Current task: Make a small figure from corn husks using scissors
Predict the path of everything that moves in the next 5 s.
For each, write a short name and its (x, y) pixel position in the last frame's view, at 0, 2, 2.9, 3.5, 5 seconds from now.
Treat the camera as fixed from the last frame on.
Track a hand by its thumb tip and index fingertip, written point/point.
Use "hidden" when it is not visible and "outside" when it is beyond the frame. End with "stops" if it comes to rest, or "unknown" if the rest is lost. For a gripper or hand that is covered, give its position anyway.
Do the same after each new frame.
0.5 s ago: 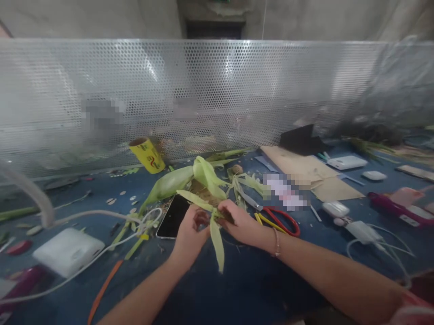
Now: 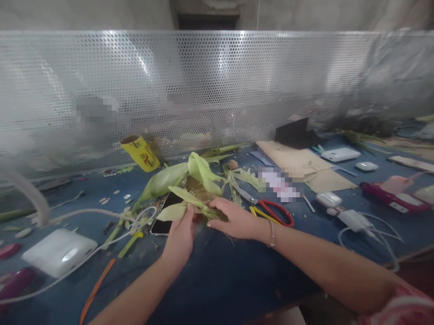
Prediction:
knotted pale green corn husk strips: (198, 209) (199, 229) (200, 225) (201, 229) (209, 256)
right hand: (210, 221)/(207, 213) (207, 244)/(198, 221) (214, 234)/(217, 238) (214, 244)/(209, 255) (210, 263)/(206, 273)

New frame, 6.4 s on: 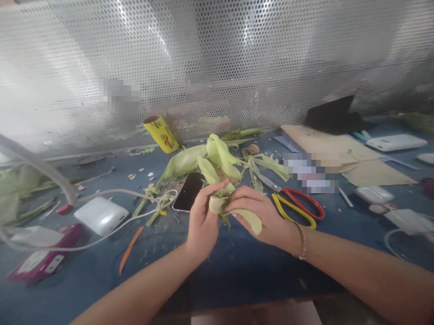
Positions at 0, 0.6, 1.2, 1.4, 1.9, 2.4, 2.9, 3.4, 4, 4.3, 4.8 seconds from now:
knotted pale green corn husk strips: (220, 200) (228, 198) (226, 194) (230, 196) (225, 191) (226, 194) (226, 194) (222, 197) (227, 206) (235, 213) (237, 215)
left hand: (221, 198)/(223, 186) (227, 201)/(229, 190) (225, 199)/(228, 186) (230, 202)/(234, 196) (226, 198)/(225, 186) stops
right hand: (234, 213)/(227, 214) (233, 195)/(243, 189) (237, 190)/(242, 197) (235, 188)/(242, 198) (243, 184)/(242, 191) (235, 194)/(232, 182) (244, 197)/(229, 190) (239, 200)/(231, 190) (233, 199)/(236, 198) (241, 186)/(233, 187) (244, 189)/(235, 187)

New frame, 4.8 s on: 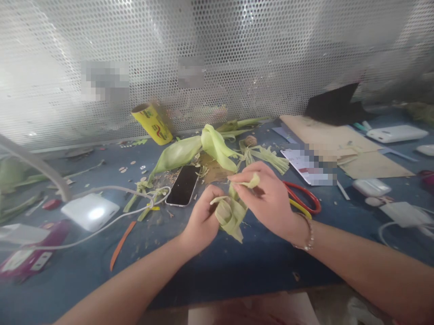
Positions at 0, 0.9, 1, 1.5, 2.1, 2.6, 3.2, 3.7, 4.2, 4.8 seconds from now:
knotted pale green corn husk strips: (230, 212) (228, 214) (226, 214) (228, 211) (227, 208) (224, 203) (228, 193) (229, 193) (227, 189) (230, 186)
left hand: (228, 201)/(222, 207) (231, 201)/(222, 205) (230, 199)/(221, 203) (232, 201)/(224, 204) (227, 195)/(227, 199) (227, 194)/(214, 195) (226, 192)/(224, 190) (226, 193)/(227, 189) (222, 188)/(221, 191) (223, 190)/(217, 195)
right hand: (238, 185)/(228, 182) (239, 222)/(228, 210) (237, 218)/(233, 207) (233, 207)/(230, 195) (230, 197)/(238, 191) (231, 193)/(238, 191) (234, 185)/(240, 185) (231, 188)/(230, 189) (233, 186)/(229, 176) (234, 179)/(229, 172)

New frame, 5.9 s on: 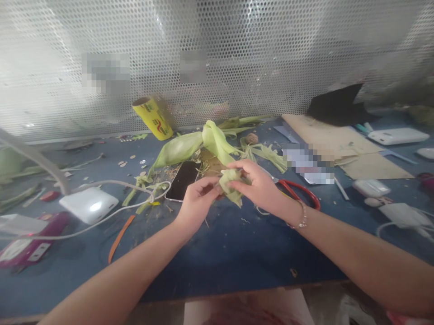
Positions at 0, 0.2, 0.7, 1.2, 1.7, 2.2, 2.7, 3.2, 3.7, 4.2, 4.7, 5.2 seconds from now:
knotted pale green corn husk strips: (231, 183) (227, 179) (224, 181) (219, 185) (224, 186) (220, 183) (215, 183) (225, 188) (229, 191) stops
left hand: (226, 186)/(226, 184) (222, 183)/(223, 177) (214, 180)/(215, 183) (202, 174)/(208, 182) (204, 179)/(209, 185) (200, 177)/(206, 188) (192, 172)/(196, 181) (212, 178)/(212, 186) (213, 183)/(213, 185) (214, 181)/(215, 190) (211, 179)/(213, 184) (203, 180)/(205, 185)
right hand: (231, 182)/(226, 168) (233, 174)/(230, 166) (230, 175)/(224, 169) (233, 170)/(223, 171) (245, 163)/(239, 161) (233, 176)/(234, 173) (231, 176)/(232, 183) (229, 177)/(223, 183) (252, 160)/(240, 164) (239, 172)/(231, 173) (242, 171)/(231, 173) (255, 163)/(245, 164)

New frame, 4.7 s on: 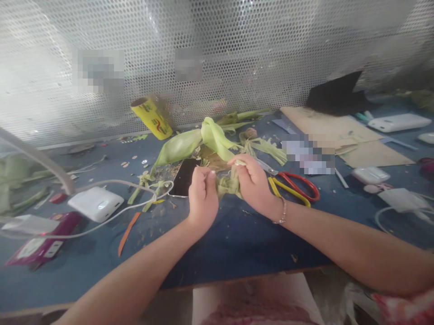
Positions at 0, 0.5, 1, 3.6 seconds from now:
knotted pale green corn husk strips: (227, 183) (230, 183) (224, 183) (224, 168)
right hand: (240, 164)/(230, 166) (252, 155)/(242, 157) (225, 171)/(225, 180) (225, 171)/(216, 163)

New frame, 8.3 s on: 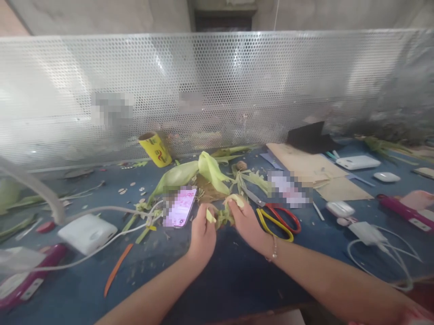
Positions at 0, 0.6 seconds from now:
knotted pale green corn husk strips: (223, 216) (229, 201)
left hand: (211, 212)/(215, 218) (221, 200)/(228, 199)
right hand: (230, 200)/(227, 207) (237, 195)/(230, 197)

